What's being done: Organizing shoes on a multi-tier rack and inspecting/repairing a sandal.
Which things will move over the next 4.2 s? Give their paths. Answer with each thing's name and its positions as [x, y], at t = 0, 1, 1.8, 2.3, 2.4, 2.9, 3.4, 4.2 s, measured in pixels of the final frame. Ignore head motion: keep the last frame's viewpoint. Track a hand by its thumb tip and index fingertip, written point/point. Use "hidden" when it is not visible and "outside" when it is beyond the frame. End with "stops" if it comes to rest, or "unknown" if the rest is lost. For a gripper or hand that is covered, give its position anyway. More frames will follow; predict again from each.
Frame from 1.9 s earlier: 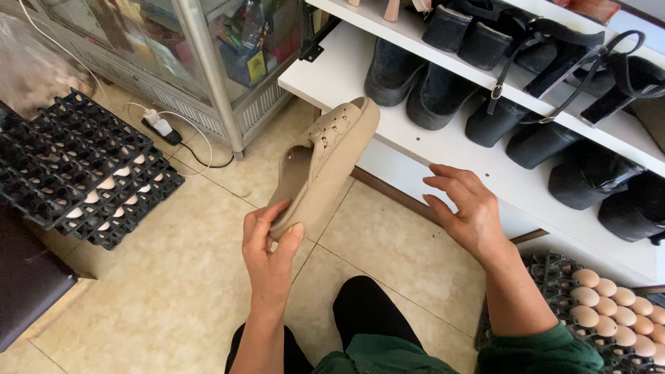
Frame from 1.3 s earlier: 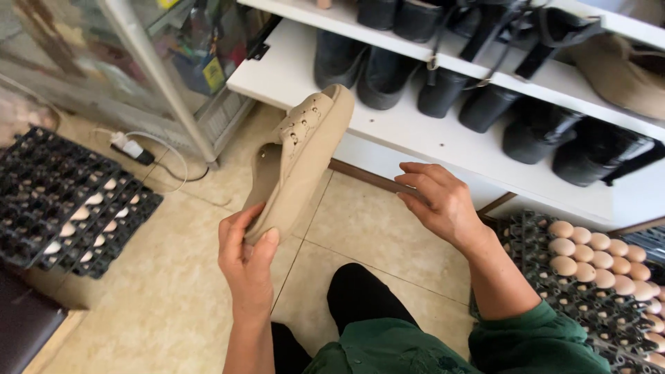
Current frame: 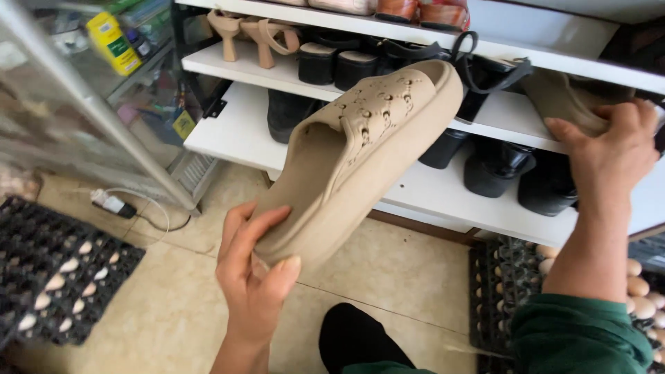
beige slide sandal: [359, 161] outside outside outside outside outside outside outside
beige slide sandal: [572, 102] [575, 86] [576, 69] [580, 75] [580, 73] outside outside outside
left hand: [299, 265]/[288, 215] outside [545, 29]/[538, 1] [532, 60]/[522, 23] [530, 62]/[523, 25] [519, 48]/[522, 12] [548, 29]/[549, 14] [555, 55]/outside
right hand: [551, 121]/[602, 118] [555, 116]/[598, 111] [541, 106]/[603, 82] [547, 114]/[586, 109] [545, 111]/[585, 106] outside [644, 28]/outside outside

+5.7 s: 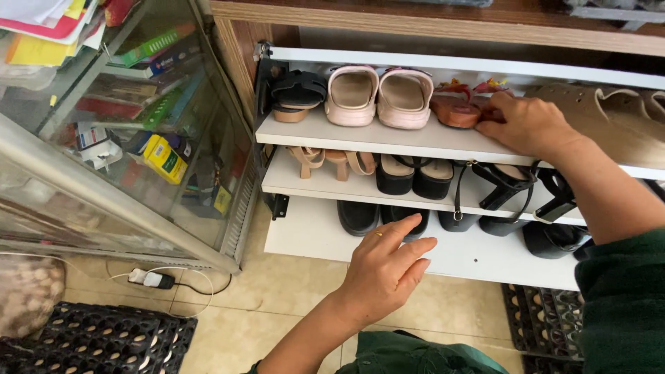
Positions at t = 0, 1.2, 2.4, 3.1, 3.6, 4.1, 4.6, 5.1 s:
small orange-brown child's sandal: [455, 107] [455, 107] [450, 91] [468, 100] [495, 86] [384, 270] [305, 248] [312, 245]
small orange-brown child's sandal: [495, 102] [513, 95] [517, 96] [576, 111] [603, 119] [479, 202] [347, 291] [316, 234]
left hand: [424, 261]/[430, 241] [421, 259]/[426, 241] [463, 118]/[463, 117] [483, 104]/[468, 97] [493, 110]/[489, 113] [388, 327]/[380, 311] [324, 282]/[314, 270] [334, 266]/[290, 249]
right hand: [481, 126]/[493, 110] [520, 100]/[539, 103] [533, 105]/[560, 103] [641, 147]/[637, 123] [659, 163]/[652, 149] unknown

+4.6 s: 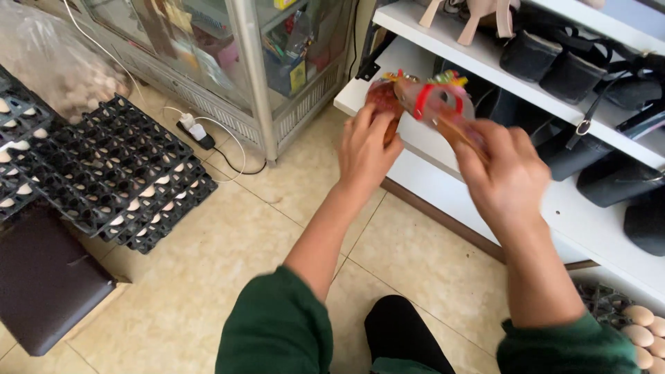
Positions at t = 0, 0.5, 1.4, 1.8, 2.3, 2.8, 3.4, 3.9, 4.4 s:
small orange-brown child's sandal: [384, 104] [389, 112] [399, 66] [399, 64] [403, 67] [410, 67] [400, 73] hidden hidden
small orange-brown child's sandal: [442, 112] [414, 78] [411, 55] stops
left hand: [392, 139]/[390, 117] [403, 141]/[375, 89] [402, 102]/[390, 43] [400, 89]/[396, 51] [405, 88]/[399, 46] [416, 83]/[404, 49] [404, 114]/[386, 85] [249, 294]/[255, 286] [256, 310]/[249, 290]
right hand: [461, 142]/[476, 123] [396, 106]/[423, 95] [394, 75]/[418, 67] [397, 78]/[410, 58] [409, 97]/[412, 70] [451, 167]/[454, 147] [422, 190]/[418, 168] [257, 309]/[243, 296] [259, 309]/[273, 306]

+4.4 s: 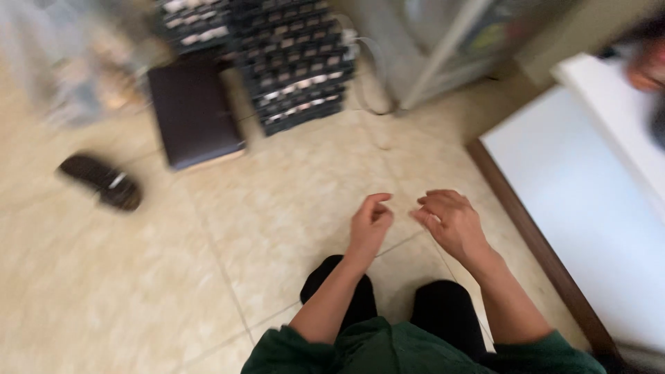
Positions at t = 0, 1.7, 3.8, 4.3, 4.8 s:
left hand: [389, 217]/[390, 197] outside outside outside outside
right hand: [413, 213]/[422, 218] outside unknown

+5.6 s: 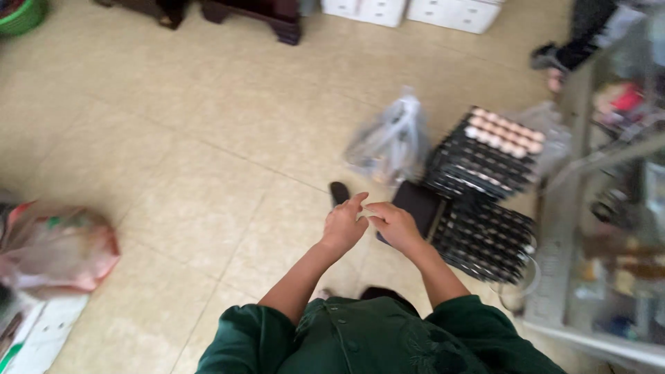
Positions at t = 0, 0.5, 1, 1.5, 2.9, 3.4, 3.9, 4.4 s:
left hand: [364, 220]/[366, 197] [288, 94]/[284, 61] outside outside outside outside outside outside
right hand: [371, 221]/[367, 211] [304, 96]/[308, 74] outside outside outside outside outside outside

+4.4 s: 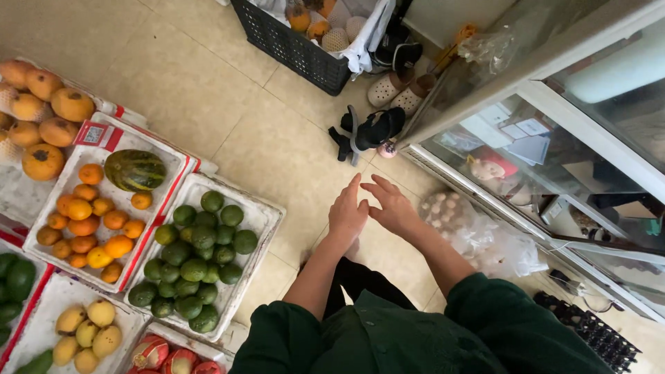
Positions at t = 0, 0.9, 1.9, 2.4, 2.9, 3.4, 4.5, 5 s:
black strap sandal with grey sole: [345, 136] [345, 136] [345, 136] [348, 133] [348, 132] [316, 131] [322, 127] [322, 115]
black strap sandal with grey sole: [378, 128] [378, 128] [378, 128] [378, 128] [376, 130] [371, 127] [339, 132] [339, 131]
pink child's clog with purple charm: hidden hidden hidden [374, 112] [374, 112] [374, 112] [374, 112] [371, 133]
left hand: [366, 203]/[359, 177] [335, 135]/[348, 133] [350, 117]/[353, 111] [346, 125]/[343, 128] [354, 135]/[350, 136] [325, 128]/[325, 129] [323, 123]/[320, 107] [343, 155]/[347, 148]
right hand: [370, 210]/[361, 187] [342, 155]/[339, 139] [359, 117]/[359, 111] [386, 90]/[387, 87] [387, 115]/[390, 116] [378, 106]/[371, 103] [378, 134]/[379, 121] [373, 138]/[380, 131]

